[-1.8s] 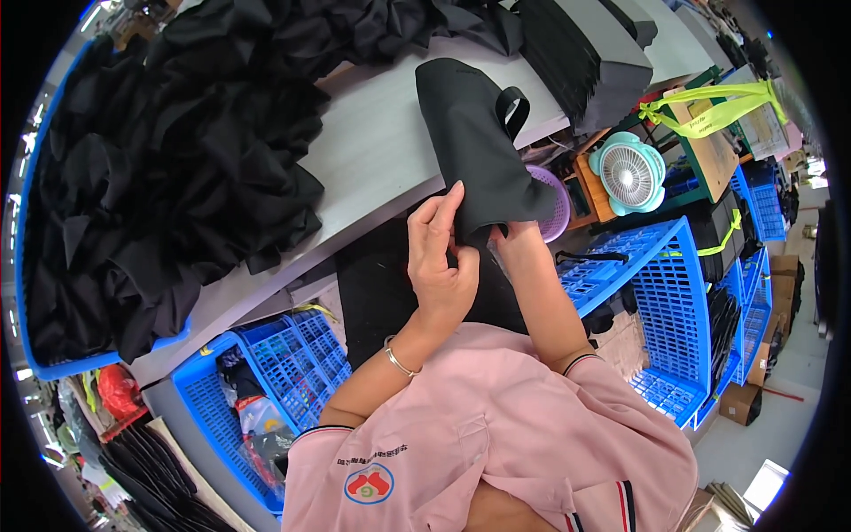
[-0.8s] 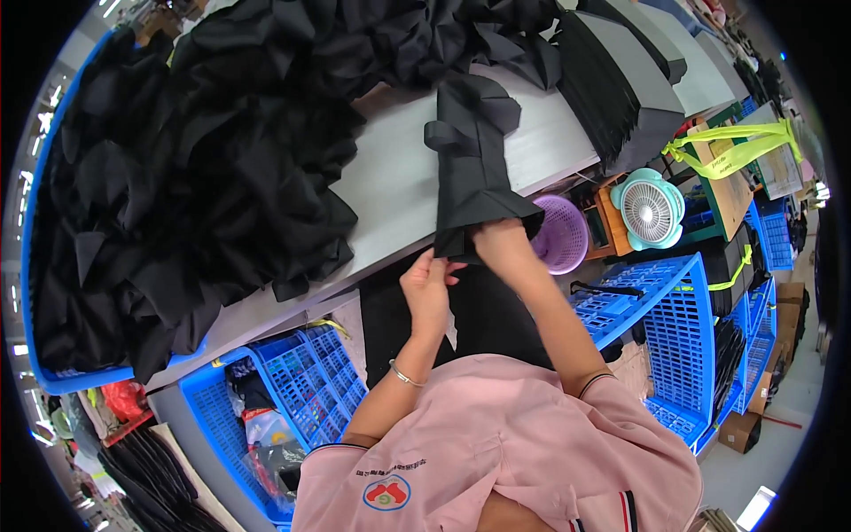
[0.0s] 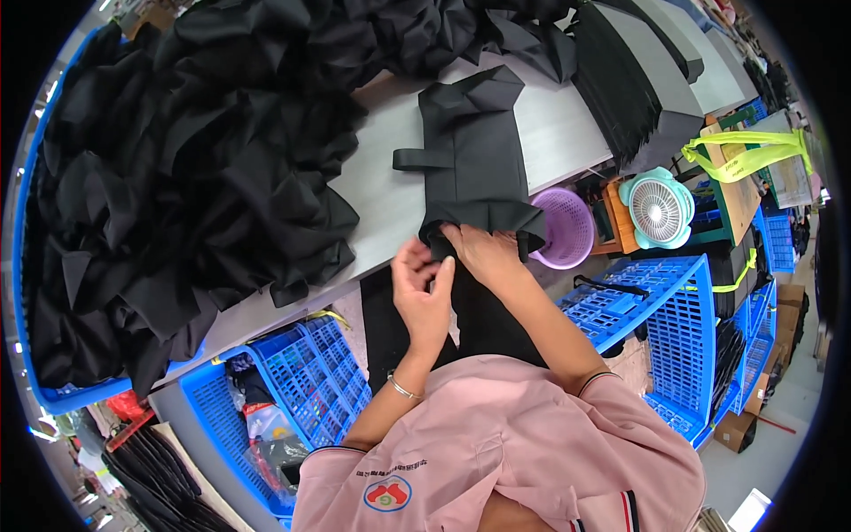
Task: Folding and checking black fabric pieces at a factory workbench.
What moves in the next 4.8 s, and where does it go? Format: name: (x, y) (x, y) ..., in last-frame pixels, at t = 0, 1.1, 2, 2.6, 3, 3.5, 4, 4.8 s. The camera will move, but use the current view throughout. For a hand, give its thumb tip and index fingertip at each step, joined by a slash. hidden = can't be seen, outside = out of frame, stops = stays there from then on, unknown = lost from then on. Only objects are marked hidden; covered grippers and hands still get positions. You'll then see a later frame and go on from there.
black fabric sleeve with strap loop: (475, 162) (492, 263) (476, 285) (482, 284) (474, 276) (479, 262) (477, 273) (453, 250)
left hand: (446, 259)/(424, 241) (455, 275)/(456, 252) (451, 272)/(452, 250) (436, 264)/(435, 243) (463, 276)/(443, 251) (463, 273)/(454, 248) (461, 279)/(454, 258) (426, 271)/(419, 259)
right hand: (452, 239)/(448, 224) (528, 271)/(523, 263) (508, 286)/(496, 274) (502, 263)/(508, 240) (495, 274)/(501, 257) (511, 246)/(519, 244) (510, 271)/(498, 268) (501, 292)/(492, 288)

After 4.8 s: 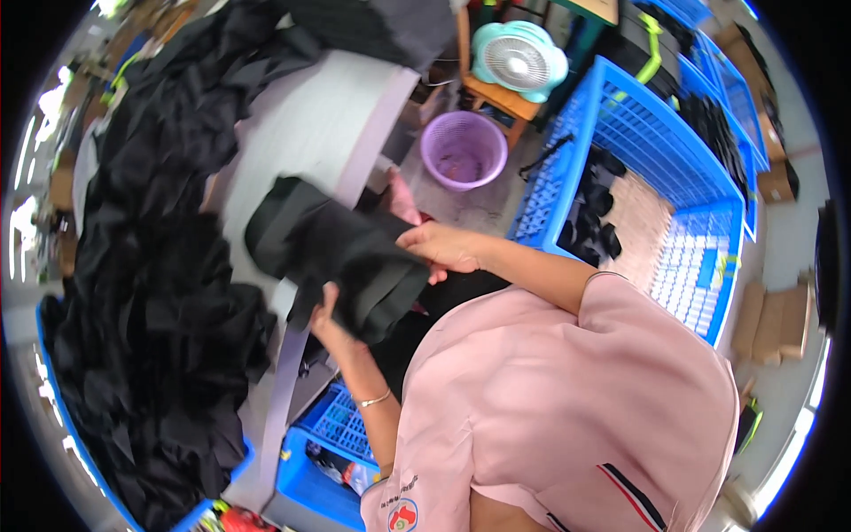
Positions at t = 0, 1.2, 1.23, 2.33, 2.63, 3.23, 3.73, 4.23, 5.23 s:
black fabric sleeve with strap loop: hidden hidden hidden (302, 166) (308, 174) (334, 198) (361, 222) (362, 188) (364, 191)
left hand: (334, 283)/(329, 278) (396, 277)/(396, 267) (394, 277)/(394, 268) (309, 220)/(297, 196) (314, 214)/(311, 209) (401, 246)/(402, 246) (295, 241)/(297, 242) (332, 254)/(277, 256) (292, 222)/(239, 205)
right hand: (401, 252)/(394, 254) (574, 150)/(583, 147) (552, 138)/(559, 131) (365, 210)/(355, 202) (364, 202)/(350, 197) (307, 207)/(302, 204) (295, 202)/(286, 199) (278, 179)/(276, 173) (294, 188)/(297, 172)

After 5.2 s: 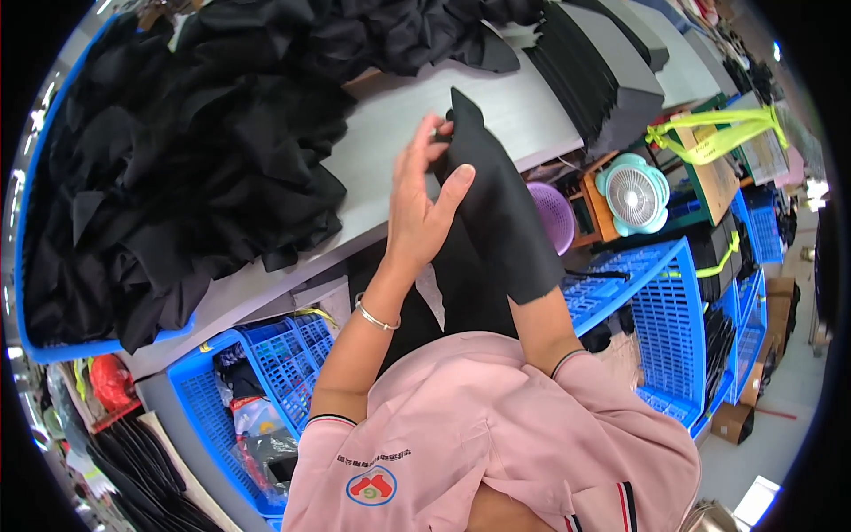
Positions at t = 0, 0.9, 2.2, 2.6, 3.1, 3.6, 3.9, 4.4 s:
black fabric sleeve with strap loop: (499, 199) (446, 184) (504, 336) (468, 299) (387, 261) (384, 265) (410, 262) (405, 249)
left hand: (486, 180)/(443, 121) (394, 159)/(405, 169) (470, 318)/(489, 309) (416, 296)/(440, 291) (388, 186)/(378, 162) (425, 209)/(397, 167) (443, 234)/(420, 187) (438, 261)/(437, 221)
right hand: (453, 147)/(459, 137) (422, 186)/(427, 163) (461, 274)/(456, 267) (432, 325)/(427, 323) (451, 261)/(448, 258) (467, 217)/(456, 223) (486, 181)/(462, 171) (470, 204)/(469, 178)

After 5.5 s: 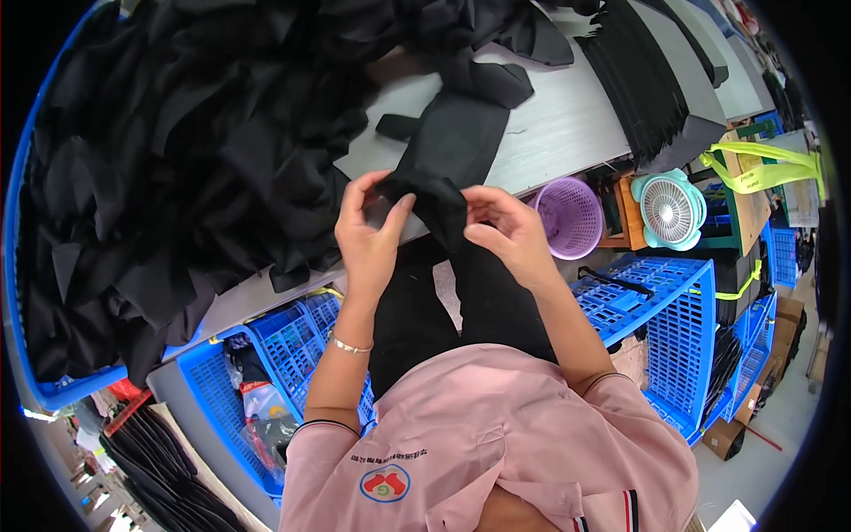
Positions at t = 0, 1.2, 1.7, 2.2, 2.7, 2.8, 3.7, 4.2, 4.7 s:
black fabric sleeve with strap loop: (452, 144) (456, 122) (460, 132) (457, 125) (467, 134) (467, 134) (467, 134) (467, 134) (493, 149)
dark gray stiff insert panel: (698, 100) (698, 100) (698, 100) (698, 100) (691, 68) (699, 79) (552, 270) (506, 273) hidden
left hand: (410, 201)/(387, 178) (426, 181)/(411, 160) (415, 188)/(434, 149) (434, 140)/(421, 134) (492, 243)/(476, 208) (506, 254)/(504, 225) (569, 284)/(579, 259) (444, 229)/(438, 203) (498, 248)/(532, 217)
right hand: (471, 227)/(467, 196) (523, 166)/(525, 163) (531, 182)/(541, 186) (663, 88)/(692, 82) (682, 75)/(688, 89) (673, 101)/(684, 112) (575, 331)/(580, 329) (545, 301)/(545, 273) (513, 252)/(517, 226)

